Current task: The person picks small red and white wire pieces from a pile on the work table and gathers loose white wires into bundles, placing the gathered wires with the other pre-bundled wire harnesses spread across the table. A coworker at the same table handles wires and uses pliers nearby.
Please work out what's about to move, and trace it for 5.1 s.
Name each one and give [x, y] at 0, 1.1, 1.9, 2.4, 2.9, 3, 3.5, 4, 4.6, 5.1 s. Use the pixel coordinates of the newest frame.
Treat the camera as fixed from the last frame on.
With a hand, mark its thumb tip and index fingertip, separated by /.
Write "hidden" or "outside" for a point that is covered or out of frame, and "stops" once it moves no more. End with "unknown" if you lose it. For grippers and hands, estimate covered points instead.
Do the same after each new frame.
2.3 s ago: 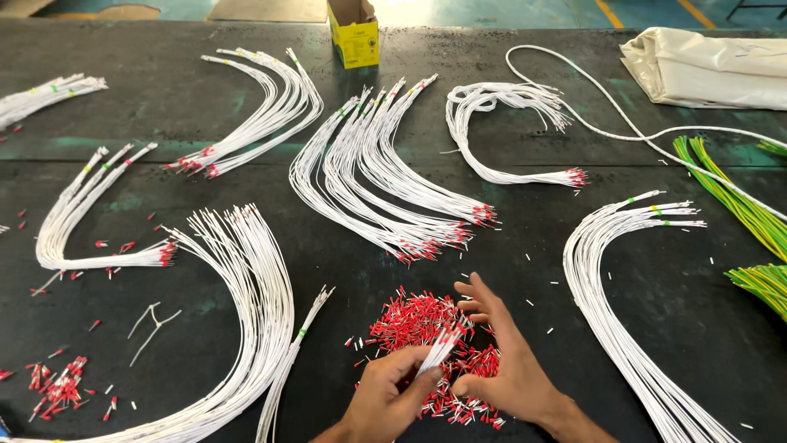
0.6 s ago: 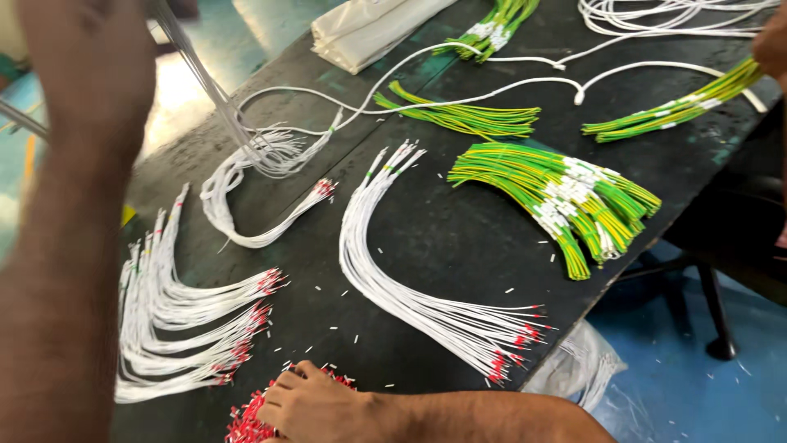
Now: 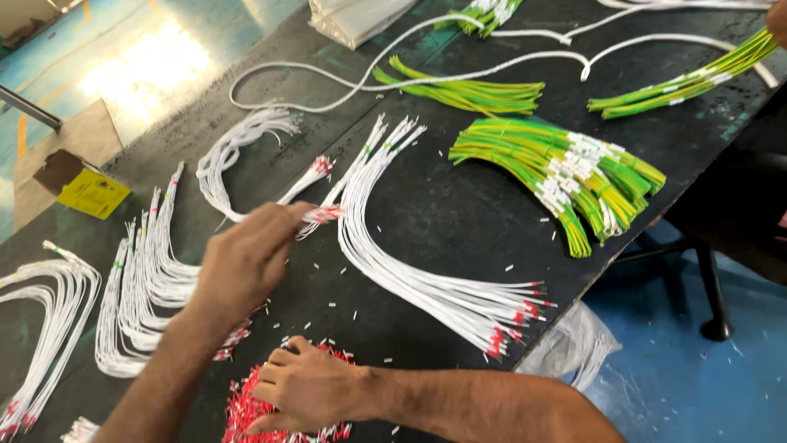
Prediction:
white wire bundle with red ferrule tips: [307, 221] [381, 288] hidden hidden hidden hidden hidden hidden hidden hidden
left hand: [291, 235]/[308, 209] [437, 354]/[461, 330] [122, 373]/[105, 361] outside outside outside outside outside outside outside/[221, 442]
right hand: [256, 439]/[272, 398] outside/[234, 439] outside outside [313, 419]/[304, 414] [318, 412]/[309, 407] [309, 413]/[301, 404] [285, 438]/[278, 430] [280, 431]/[276, 420] [274, 441]/[271, 427]

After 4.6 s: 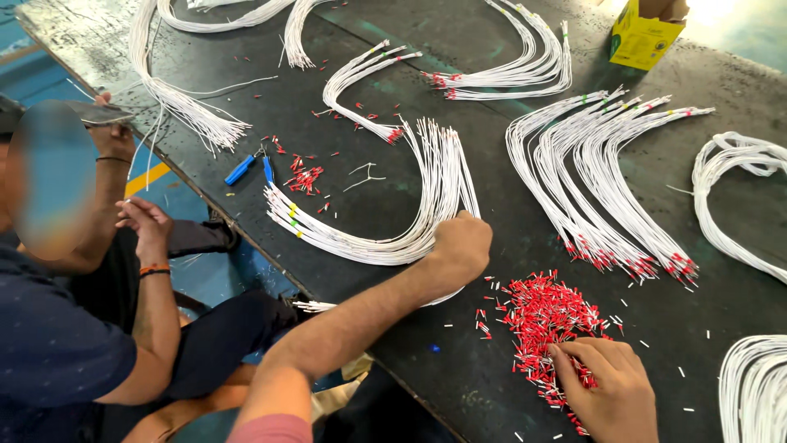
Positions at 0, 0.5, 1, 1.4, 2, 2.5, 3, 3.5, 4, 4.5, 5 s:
white wire bundle with green tape band: [445, 295] [421, 300] [415, 296] [415, 298] [400, 352] [371, 354] [375, 317] [379, 317] [385, 330] [388, 351] [407, 282]
left hand: [480, 251]/[474, 242] [491, 277]/[489, 269] [479, 273]/[465, 284] [473, 264]/[471, 289] [480, 341]/[475, 342] [454, 388]/[432, 384] [460, 349]/[423, 346] [462, 371]/[431, 354] [470, 387]/[439, 369] [451, 394]/[464, 375] [491, 372]/[456, 357]
right hand: [554, 352]/[564, 347] [552, 355]/[565, 349] [551, 357]/[559, 350] [552, 355]/[559, 349] [544, 350]/[514, 342] [608, 283]/[578, 316] [624, 293]/[583, 322] [632, 293]/[590, 324] [628, 292]/[584, 321] [621, 294]/[572, 320] [623, 292]/[574, 314]

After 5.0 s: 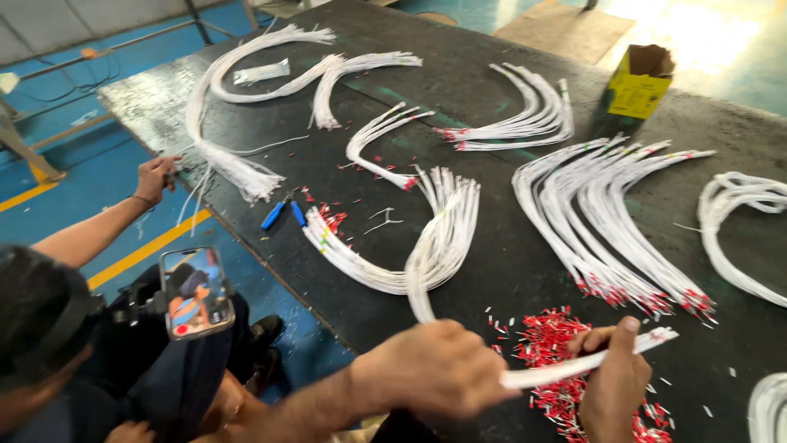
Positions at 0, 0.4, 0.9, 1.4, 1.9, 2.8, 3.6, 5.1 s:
white wire bundle with green tape band: [425, 317] [382, 322] [400, 362] [385, 345] [405, 285] [392, 284] stops
left hand: [506, 395]/[473, 381] [469, 373]/[426, 365] [547, 387]/[538, 391] [553, 361]/[561, 380] [562, 371]/[570, 398] [543, 340]/[554, 362] [554, 356]/[555, 365] [544, 348]/[543, 354]
right hand: [635, 322]/[589, 347] [580, 327]/[547, 357] [602, 338]/[565, 344] [607, 322]/[575, 322] [685, 347]/[585, 310] [590, 335]/[583, 323] [591, 362]/[598, 355] [589, 369]/[589, 358]

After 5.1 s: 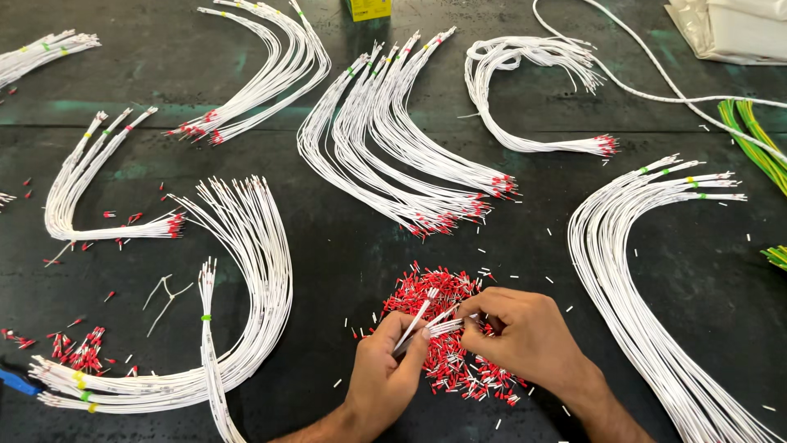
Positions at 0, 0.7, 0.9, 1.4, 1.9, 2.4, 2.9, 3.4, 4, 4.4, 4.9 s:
left hand: [424, 334]/[427, 338] [424, 339]/[422, 346] [406, 315]/[408, 323] [421, 328]/[430, 333] [426, 332]/[432, 335] [435, 338]/[434, 351] [424, 321]/[427, 336] [442, 344]/[456, 361] [449, 354]/[457, 352] [454, 363]/[459, 371] [431, 328]/[435, 344]
right hand: [470, 328]/[465, 316] [487, 289]/[494, 286] [541, 266]/[531, 269] [458, 325]/[447, 309] [466, 323]/[460, 316] [467, 328]/[466, 317] [463, 362]/[460, 352] [467, 332]/[457, 320] [477, 338]/[476, 331] [490, 337]/[490, 333] [532, 349]/[521, 343]

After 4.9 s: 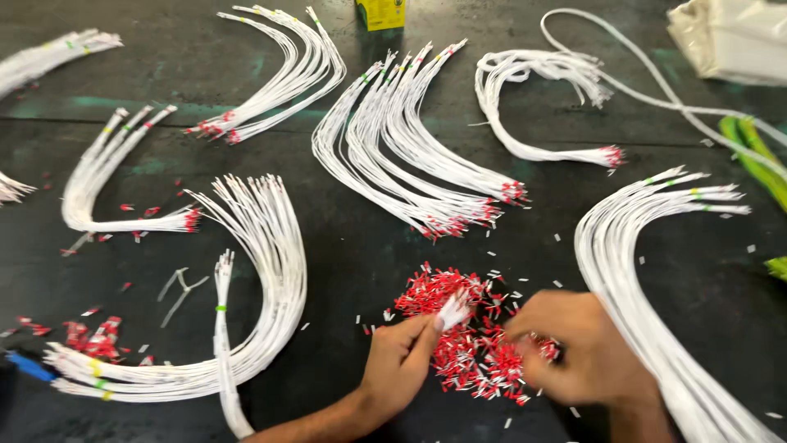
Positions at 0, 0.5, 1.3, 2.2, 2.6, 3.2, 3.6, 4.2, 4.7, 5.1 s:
white wire bundle with green tape band: [232, 410] [234, 406] [239, 406] [241, 407] [256, 416] [256, 409] [254, 411] [265, 409] [249, 417] [246, 418]
left hand: [437, 324]/[441, 340] [442, 342]/[455, 355] [456, 356]/[465, 349] [423, 333]/[436, 324] [436, 331]/[446, 339] [439, 310]/[440, 322] [440, 319]/[443, 309] [440, 322]/[442, 316] [432, 321]/[433, 317] [430, 314]/[433, 318]
right hand: [537, 346]/[526, 339] [474, 324]/[465, 309] [486, 346]/[491, 330] [466, 345]/[459, 318] [482, 320]/[474, 296] [474, 277]/[475, 253] [482, 267]/[483, 250] [482, 283]/[481, 278] [488, 293]/[483, 286] [490, 298]/[485, 286]

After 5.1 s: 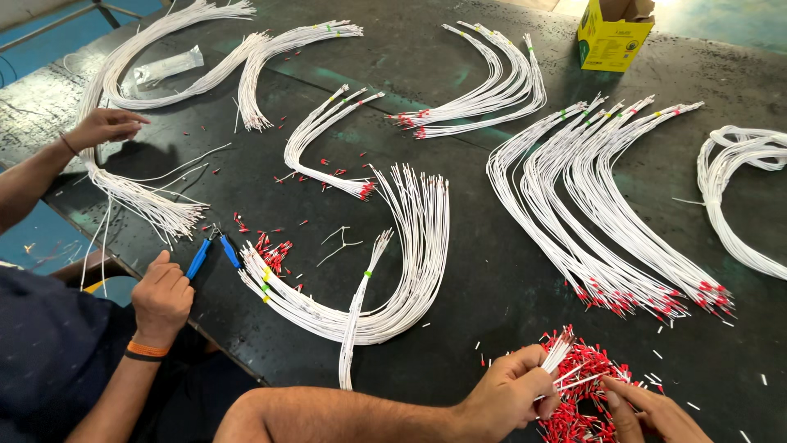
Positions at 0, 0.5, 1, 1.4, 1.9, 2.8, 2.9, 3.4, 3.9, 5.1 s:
left hand: [549, 378]/[550, 383] [556, 395]/[560, 385] [543, 376]/[563, 392] [551, 391]/[568, 396] [559, 392]/[569, 392] [558, 404]/[563, 404] [560, 402]/[567, 405] [559, 405]/[567, 404] [572, 405]/[574, 395] [570, 408]/[567, 405]
right hand: [616, 395]/[614, 379] [625, 394]/[618, 379] [637, 398]/[631, 384] [636, 396]/[632, 382] [632, 395]/[629, 377] [624, 404]/[618, 384] [623, 403]/[617, 382] [610, 408]/[601, 390] [585, 411]/[597, 384] [639, 416]/[633, 399]

